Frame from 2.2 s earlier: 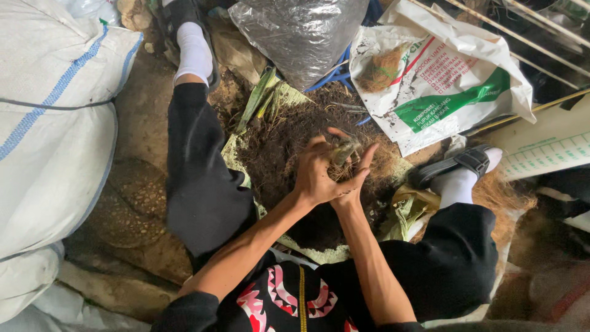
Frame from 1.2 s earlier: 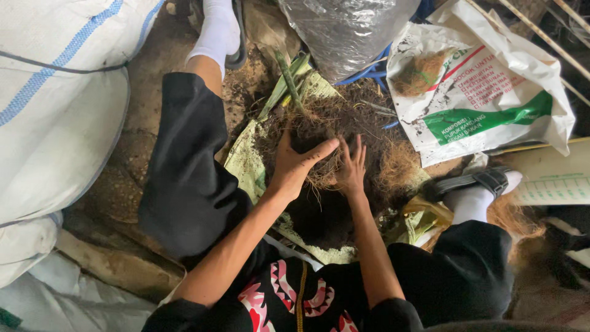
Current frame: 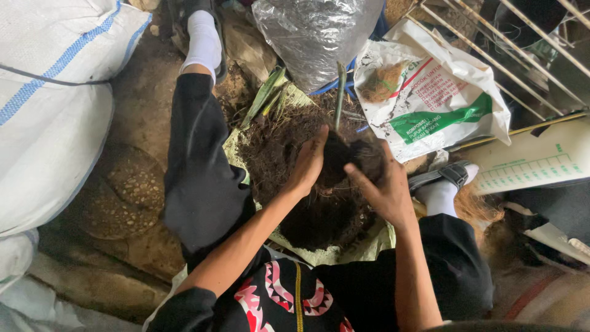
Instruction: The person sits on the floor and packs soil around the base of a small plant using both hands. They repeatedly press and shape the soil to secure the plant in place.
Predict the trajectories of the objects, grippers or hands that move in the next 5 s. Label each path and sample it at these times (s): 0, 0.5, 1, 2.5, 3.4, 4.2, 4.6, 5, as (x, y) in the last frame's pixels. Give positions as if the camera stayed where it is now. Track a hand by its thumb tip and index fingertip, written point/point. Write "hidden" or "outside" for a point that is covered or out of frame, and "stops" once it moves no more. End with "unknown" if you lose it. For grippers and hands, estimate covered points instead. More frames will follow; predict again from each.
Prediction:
small snake plant with soil root ball: (337, 155) (341, 155) (331, 144) (340, 150) (342, 145) (355, 138) (353, 145) (351, 153)
left hand: (324, 129)/(331, 149) (347, 142)/(346, 148) (346, 138)/(337, 135) (334, 135)/(324, 128) (352, 142)/(343, 128) (378, 156)/(359, 125) (384, 157)/(373, 136) (374, 153)/(364, 146)
right hand: (351, 172)/(366, 148) (352, 174)/(360, 149) (352, 175)/(361, 149) (379, 152)/(384, 143) (367, 150)/(370, 132) (393, 137)/(359, 127) (385, 146)/(351, 134) (379, 150)/(372, 131)

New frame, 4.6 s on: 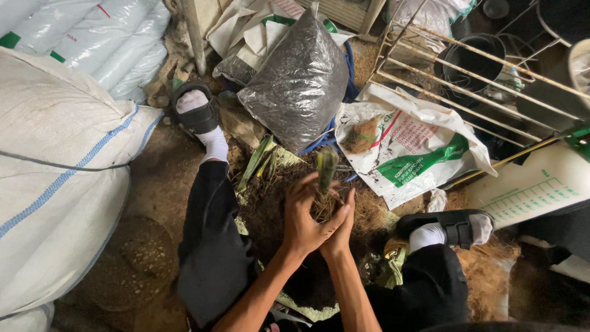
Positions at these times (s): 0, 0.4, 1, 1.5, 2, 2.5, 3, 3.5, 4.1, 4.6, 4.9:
small snake plant with soil root ball: (324, 199) (325, 206) (324, 193) (258, 192) (253, 191) (243, 193) (244, 192) (260, 191) (271, 184) (264, 184) (266, 184)
left hand: (345, 207)/(334, 191) (340, 205)/(332, 200) (341, 205)/(320, 180) (266, 184)/(237, 186) (267, 188)/(240, 176) (251, 189)/(229, 174) (255, 190)/(236, 175) (266, 184)/(243, 175) (283, 178)/(254, 172) (277, 176)/(258, 167) (277, 176)/(257, 166)
right hand: (355, 197)/(327, 190) (352, 201)/(346, 185) (360, 191)/(342, 168) (305, 188)/(315, 180) (283, 214)/(305, 196) (283, 225)/(296, 202) (282, 221)/(297, 198) (296, 227)/(310, 213) (320, 215)/(315, 209) (310, 221)/(318, 211) (311, 218)/(320, 208)

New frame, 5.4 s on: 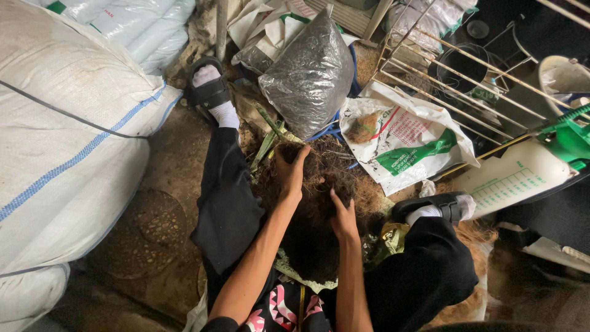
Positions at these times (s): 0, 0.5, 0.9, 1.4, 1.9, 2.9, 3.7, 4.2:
small snake plant with soil root ball: (292, 154) (295, 154) (296, 155) (298, 156) (301, 160) (313, 162) (339, 179) (335, 180)
left hand: (307, 147)/(284, 141) (310, 148)/(281, 144) (312, 149)/(281, 142) (312, 149)/(281, 143) (313, 152)/(290, 142) (315, 152)/(315, 149) (318, 164)/(334, 170) (323, 169)/(333, 181)
right hand: (334, 194)/(339, 190) (330, 193)/(332, 192) (328, 194)/(330, 186) (333, 191)/(336, 182) (339, 196)/(369, 189) (358, 191)/(355, 187) (363, 176)/(364, 164) (337, 189)/(346, 173)

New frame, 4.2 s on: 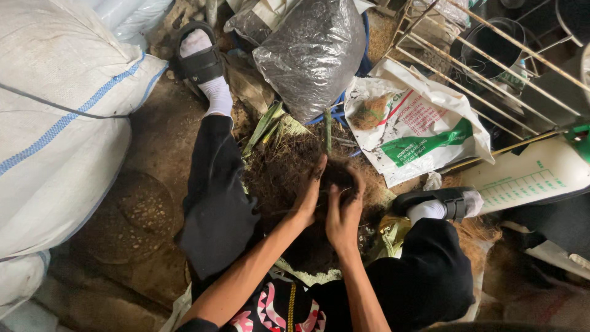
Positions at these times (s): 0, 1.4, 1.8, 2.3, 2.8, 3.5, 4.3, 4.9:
small snake plant with soil root ball: (334, 175) (335, 178) (336, 178) (327, 164) (332, 180) (322, 164) (301, 171) (335, 184)
left hand: (321, 161)/(332, 173) (347, 183)/(343, 175) (335, 169)/(332, 180) (326, 165)/(323, 160) (350, 179)/(342, 168) (336, 172)/(324, 150) (296, 159)/(298, 156) (332, 162)/(339, 178)
right hand: (335, 187)/(347, 170) (349, 179)/(354, 168) (366, 177)/(353, 167) (343, 172)/(344, 158) (367, 186)/(331, 178) (367, 192)/(347, 174) (302, 220)/(306, 212) (351, 211)/(346, 173)

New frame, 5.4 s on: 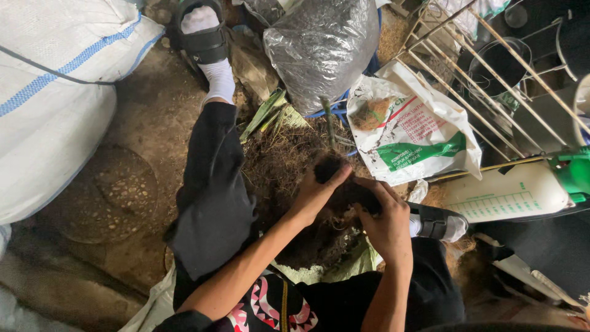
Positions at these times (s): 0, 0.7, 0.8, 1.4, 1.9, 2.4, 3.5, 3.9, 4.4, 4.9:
small snake plant with soil root ball: (336, 177) (327, 174) (331, 176) (333, 178) (331, 179) (325, 175) (327, 173) (330, 176) (323, 175) (329, 179)
left hand: (346, 170)/(341, 165) (332, 160)/(334, 160) (327, 158)/(333, 162) (322, 160)/(322, 159) (344, 175)/(340, 173) (303, 156)/(300, 154) (316, 160)/(327, 172) (312, 160)/(325, 180) (327, 167)/(322, 162) (346, 178)/(334, 156)
right hand: (356, 205)/(360, 180) (343, 211)/(351, 182) (330, 216)/(339, 184) (360, 199)/(364, 177) (359, 192)/(363, 180) (357, 203)/(356, 187) (332, 190)/(344, 165) (343, 191)/(349, 166) (339, 192)/(354, 157) (368, 171)/(336, 175)

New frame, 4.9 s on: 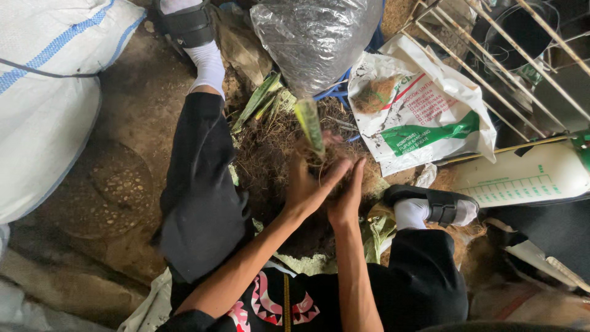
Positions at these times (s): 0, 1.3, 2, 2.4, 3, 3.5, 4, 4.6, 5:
small snake plant with soil root ball: (324, 166) (302, 149) (317, 162) (334, 177) (330, 165) (326, 164) (328, 170) (330, 162) (318, 170)
left hand: (342, 165)/(330, 142) (312, 147)/(309, 142) (330, 158)/(329, 153) (325, 154)/(329, 153) (347, 172)/(345, 163) (301, 145)/(327, 147) (339, 169)/(339, 164) (321, 158)/(320, 147) (340, 163)/(334, 159)
right hand: (367, 156)/(333, 161) (284, 227)/(285, 195) (343, 187)/(351, 171) (345, 203)/(346, 169) (356, 181)/(359, 163) (343, 200)/(345, 186) (346, 171)/(349, 145) (361, 160)/(348, 141) (356, 165)/(328, 152)

